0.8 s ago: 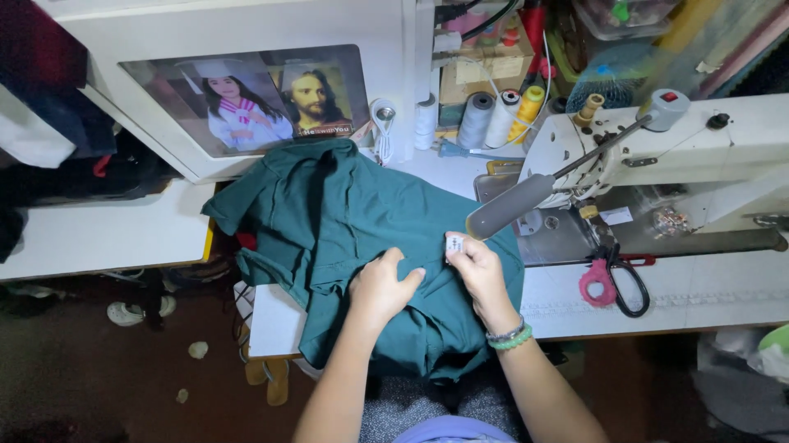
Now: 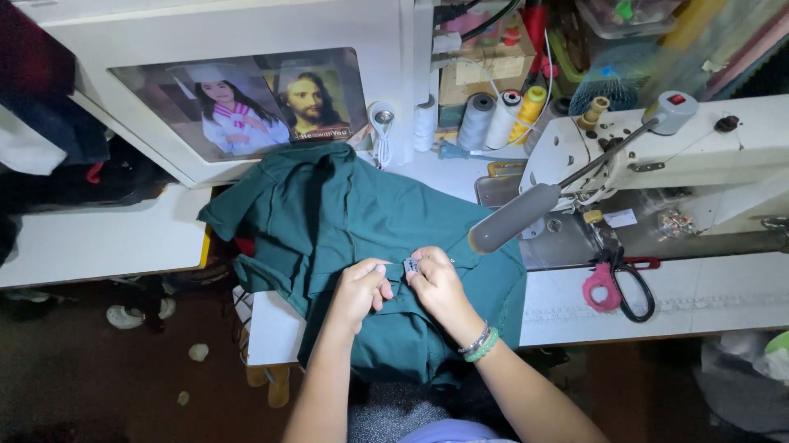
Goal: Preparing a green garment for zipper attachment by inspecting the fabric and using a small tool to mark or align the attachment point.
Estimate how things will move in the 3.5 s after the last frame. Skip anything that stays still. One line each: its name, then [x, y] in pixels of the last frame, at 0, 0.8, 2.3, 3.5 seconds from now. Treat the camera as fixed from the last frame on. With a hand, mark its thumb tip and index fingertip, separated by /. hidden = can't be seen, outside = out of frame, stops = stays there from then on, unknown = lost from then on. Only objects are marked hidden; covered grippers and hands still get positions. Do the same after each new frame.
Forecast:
small white printed tag: [411, 266] [408, 264] [398, 269] [389, 279]
left hand: [381, 268]/[393, 265] [364, 267]/[378, 262] [374, 277]/[377, 278] [360, 277]/[366, 282]
right hand: [410, 273]/[417, 284] [404, 271]/[410, 284] [398, 276]/[407, 289] [389, 284]/[406, 295]

